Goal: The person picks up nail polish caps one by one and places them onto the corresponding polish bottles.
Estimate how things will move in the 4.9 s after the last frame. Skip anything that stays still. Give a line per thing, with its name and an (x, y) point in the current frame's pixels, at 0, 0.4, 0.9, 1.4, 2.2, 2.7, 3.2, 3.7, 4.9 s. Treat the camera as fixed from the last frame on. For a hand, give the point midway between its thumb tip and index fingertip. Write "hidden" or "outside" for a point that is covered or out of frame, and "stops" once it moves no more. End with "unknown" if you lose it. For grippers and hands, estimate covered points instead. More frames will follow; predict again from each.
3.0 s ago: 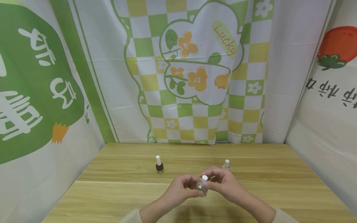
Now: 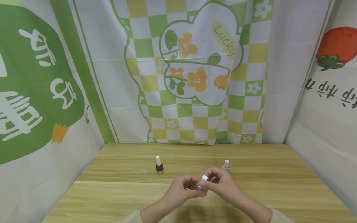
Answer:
clear nail polish bottle with white cap: (203, 186) (202, 186) (203, 187) (203, 187) (203, 186) (202, 185) (202, 182) (204, 176) (203, 171)
left hand: (197, 186) (196, 186) (197, 186) (198, 187) (198, 186) (197, 185) (198, 182) (200, 176) (198, 172)
right hand: (197, 180) (197, 176) (197, 179) (197, 179) (196, 178) (196, 178) (196, 176) (198, 170) (197, 165)

